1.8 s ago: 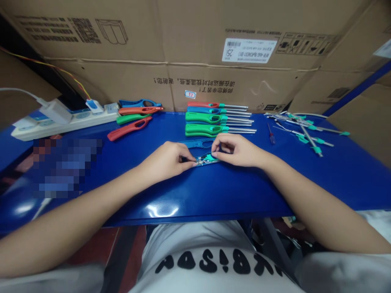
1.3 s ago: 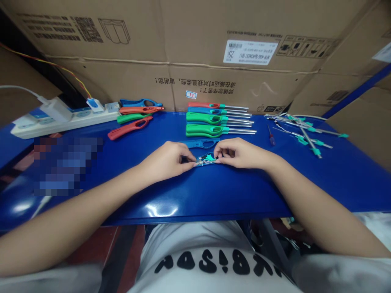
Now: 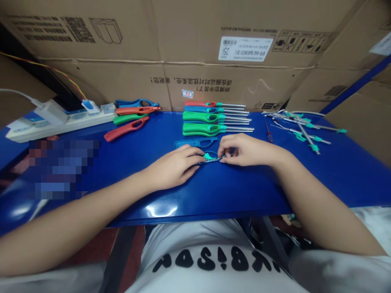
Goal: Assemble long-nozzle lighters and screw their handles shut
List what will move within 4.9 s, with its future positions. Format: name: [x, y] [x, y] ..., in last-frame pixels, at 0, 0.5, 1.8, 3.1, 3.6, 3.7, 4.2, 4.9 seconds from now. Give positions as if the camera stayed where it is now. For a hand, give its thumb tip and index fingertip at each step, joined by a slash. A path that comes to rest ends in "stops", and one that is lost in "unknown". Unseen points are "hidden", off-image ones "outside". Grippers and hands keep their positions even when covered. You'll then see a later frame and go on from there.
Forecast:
blue long-nozzle lighter: [208, 160] [209, 159] [205, 162] [204, 154] [204, 157] [204, 157] [204, 149] [202, 151]
blue handle shell half: [194, 143] [194, 143] [203, 153] [201, 152] [202, 156] [203, 156] hidden hidden
left hand: [199, 166]/[208, 163] [199, 168]/[209, 163] [193, 163]/[194, 154] [194, 158]/[192, 154] [200, 162]/[196, 158] [200, 162]/[196, 158] [196, 157]/[197, 142] [196, 159]/[196, 150]
right hand: [222, 160]/[220, 160] [222, 158]/[218, 158] [210, 161]/[205, 149] [212, 156]/[214, 156] [208, 161]/[209, 159] [208, 160]/[210, 158] [216, 150]/[207, 146] [213, 151]/[206, 148]

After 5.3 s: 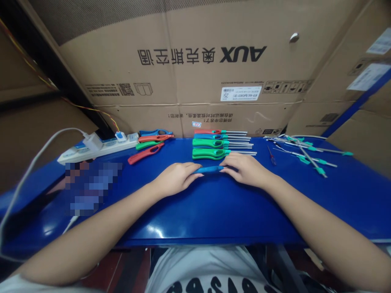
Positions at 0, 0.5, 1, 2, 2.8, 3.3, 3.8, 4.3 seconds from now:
blue long-nozzle lighter: [211, 169] [210, 170] [205, 161] [210, 170] [213, 173] [217, 169] [218, 174] [221, 180]
small red screwdriver: [272, 157] [272, 157] [272, 157] [272, 157] [272, 157] [272, 157] [273, 147] [275, 135]
left hand: [202, 177]/[203, 170] [203, 176]/[203, 169] [195, 167]/[195, 163] [205, 175]/[201, 178] [206, 179]/[206, 175] [204, 175]/[205, 166] [199, 179]/[203, 168] [196, 178]/[198, 166]
right hand: [221, 171]/[219, 169] [220, 170]/[221, 170] [239, 156]/[239, 155] [220, 171]/[219, 170] [220, 174]/[219, 176] [228, 171]/[230, 170] [254, 154]/[259, 150] [277, 134]/[275, 134]

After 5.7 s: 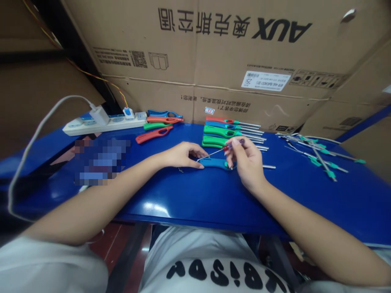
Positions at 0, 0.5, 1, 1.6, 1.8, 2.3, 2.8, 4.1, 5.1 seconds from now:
blue long-nozzle lighter: [220, 164] [220, 164] [220, 164] [220, 164] [220, 164] [220, 164] [220, 164] [222, 174] [223, 175]
small red screwdriver: [227, 147] [240, 142] [241, 142] [238, 147] [239, 150] [236, 145] [241, 145] [229, 152] [227, 153]
left hand: [203, 169]/[209, 159] [217, 163]/[215, 156] [217, 159]/[214, 158] [221, 171]/[218, 172] [222, 175]/[219, 176] [221, 171]/[218, 170] [220, 170]/[220, 163] [217, 182]/[220, 170] [220, 184]/[220, 175]
right hand: [232, 139]/[227, 145] [245, 129]/[239, 139] [247, 129]/[242, 139] [236, 138]/[233, 130] [231, 146]/[232, 133] [227, 150]/[232, 128] [235, 144]/[240, 123] [223, 155]/[222, 137] [226, 151]/[217, 136]

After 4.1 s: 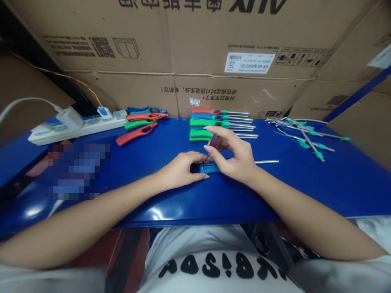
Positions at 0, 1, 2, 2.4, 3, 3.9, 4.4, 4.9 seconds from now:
right hand: [209, 149]/[204, 129] [210, 145]/[199, 129] [205, 150]/[200, 138] [206, 148]/[201, 138] [212, 142]/[198, 136] [212, 144]/[198, 138] [211, 143]/[198, 136] [209, 145]/[196, 140]

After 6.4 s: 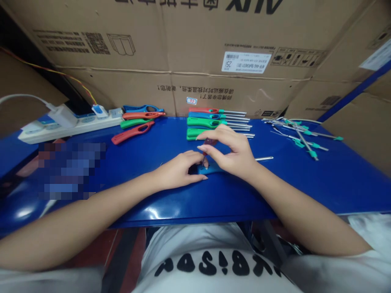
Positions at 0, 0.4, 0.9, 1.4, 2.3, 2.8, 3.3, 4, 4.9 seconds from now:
right hand: [202, 147]/[197, 142] [205, 142]/[196, 138] [204, 148]/[195, 145] [203, 151]/[196, 149] [202, 148]/[197, 142] [201, 148]/[195, 144] [207, 142]/[191, 138] [204, 147]/[190, 141] [195, 151]/[189, 146]

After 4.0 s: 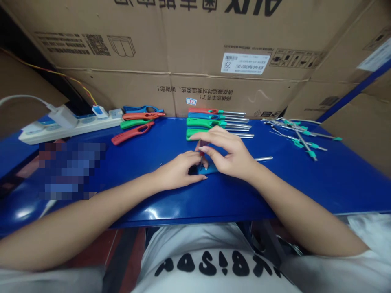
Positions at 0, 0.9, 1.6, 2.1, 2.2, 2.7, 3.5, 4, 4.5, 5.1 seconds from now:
blue long-nozzle lighter: [211, 169] [204, 170] [206, 169] [218, 161] [216, 159] [219, 144] [213, 130] stops
small red screwdriver: [202, 149] [201, 151] [204, 149] [271, 100] [276, 110] hidden hidden hidden hidden hidden
left hand: [206, 177]/[205, 170] [205, 175]/[204, 168] [209, 177]/[205, 168] [195, 168]/[199, 162] [194, 164]/[198, 157] [196, 144]/[203, 137] [197, 131]/[196, 127] [197, 131]/[195, 127] stops
right hand: [203, 147]/[189, 142] [194, 151]/[189, 146] [201, 146]/[190, 143] [261, 104]/[258, 101] [272, 111]/[269, 111] [268, 138]/[264, 139] [249, 132]/[248, 133] [247, 133]/[244, 133] [246, 133]/[243, 129] [246, 132]/[245, 133]

